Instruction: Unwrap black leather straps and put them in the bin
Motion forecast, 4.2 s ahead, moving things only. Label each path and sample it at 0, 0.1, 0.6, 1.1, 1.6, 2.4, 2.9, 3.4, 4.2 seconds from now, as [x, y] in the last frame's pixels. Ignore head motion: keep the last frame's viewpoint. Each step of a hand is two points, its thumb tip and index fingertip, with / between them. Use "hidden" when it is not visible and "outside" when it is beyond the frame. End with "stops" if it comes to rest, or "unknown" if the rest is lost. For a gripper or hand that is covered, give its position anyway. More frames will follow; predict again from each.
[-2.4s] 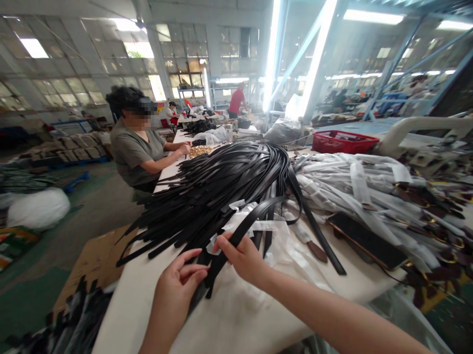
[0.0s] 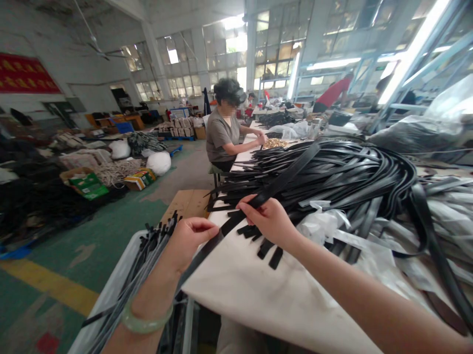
black leather strap: [231, 224] [230, 226] [220, 242] [221, 239] [217, 230] [178, 278] hidden hidden hidden
translucent plastic sleeve: [188, 268] [189, 270] [190, 272] [189, 275] [196, 258] [178, 278] hidden hidden hidden
left hand: [222, 230]/[219, 233] [223, 231]/[220, 233] [222, 228]/[224, 231] [232, 228]/[220, 234] [231, 215]/[221, 222] [211, 218]/[213, 224] unknown
right hand: [241, 203]/[240, 209] [235, 211]/[234, 216] [233, 225]/[232, 233] [238, 214]/[237, 219] [279, 161]/[267, 179] [214, 204]/[211, 217] [321, 246]/[305, 229] [374, 270]/[359, 259] [319, 216]/[313, 198]

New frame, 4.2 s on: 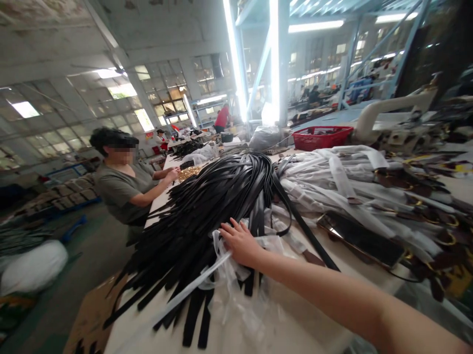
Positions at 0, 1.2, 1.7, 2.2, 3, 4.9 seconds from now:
translucent plastic sleeve: hidden [217, 310] hidden hidden [157, 344] hidden
black leather strap: hidden hidden hidden hidden [192, 255] [195, 267]
right hand: [228, 247]/[218, 231] [216, 316]/[219, 341] [249, 219]/[246, 225] [204, 227]/[204, 227] [186, 260]/[187, 263] [188, 292]/[197, 288]

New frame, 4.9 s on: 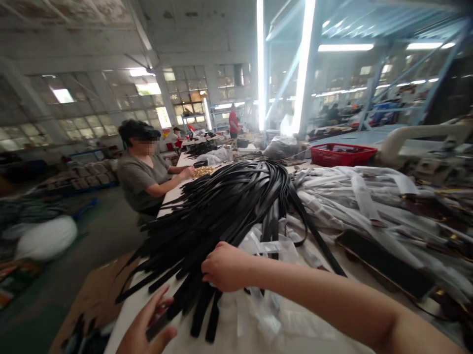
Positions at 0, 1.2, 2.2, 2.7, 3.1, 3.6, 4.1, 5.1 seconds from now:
translucent plastic sleeve: hidden outside outside outside outside [166, 315] [136, 343] [125, 335]
black leather strap: [214, 259] [183, 249] [218, 264] [217, 263] [220, 256] [223, 256] [212, 262] [145, 314]
right hand: [207, 281]/[214, 279] [167, 262]/[177, 266] [198, 287]/[217, 283] [202, 277]/[215, 281] [201, 273]/[209, 277] [211, 272]/[215, 276] [212, 265]/[224, 273] [164, 291]/[178, 295]

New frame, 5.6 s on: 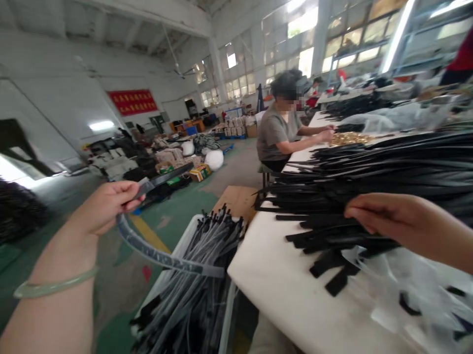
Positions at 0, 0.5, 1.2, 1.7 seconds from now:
translucent plastic sleeve: [148, 252] [138, 277] [235, 249] [188, 282]
black leather strap: [127, 234] [131, 252] [243, 235] [173, 269]
left hand: [146, 190]/[138, 202] [152, 207]/[135, 223] [270, 214]/[262, 228] [190, 216]/[186, 235]
right hand: [349, 218]/[348, 219] [345, 243]/[338, 240] [304, 193]/[285, 201] [295, 237]/[285, 222]

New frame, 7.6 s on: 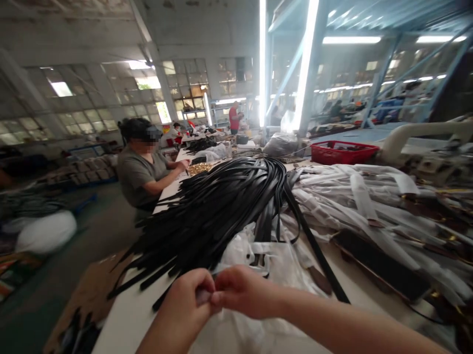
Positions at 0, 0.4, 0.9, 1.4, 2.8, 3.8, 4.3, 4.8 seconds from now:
translucent plastic sleeve: [207, 300] [186, 304] [188, 301] hidden [143, 347] [140, 343] [135, 353] outside
black leather strap: hidden hidden hidden hidden [201, 255] [206, 267] [207, 276] [201, 281]
left hand: [213, 305]/[210, 300] [200, 293]/[183, 266] [180, 287]/[179, 286] unknown
right hand: [214, 295]/[213, 296] [197, 323]/[197, 290] [195, 319]/[205, 315] [208, 219]/[209, 216] [194, 259]/[199, 259] [200, 290]/[207, 283] [203, 292]/[208, 290] [193, 297]/[199, 289]

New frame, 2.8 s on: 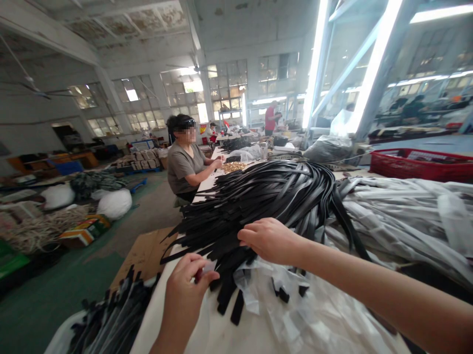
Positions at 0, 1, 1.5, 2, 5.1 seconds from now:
translucent plastic sleeve: [202, 300] [195, 297] [192, 303] [198, 305] hidden
black leather strap: [248, 241] [248, 253] [249, 261] [246, 263] hidden
left hand: [218, 269]/[213, 270] [203, 286]/[207, 300] [203, 297]/[205, 312] [205, 292]/[203, 316] unknown
right hand: [242, 243]/[245, 244] [243, 272]/[248, 268] [246, 274]/[250, 274] [239, 275]/[244, 270] [328, 315]/[309, 269]

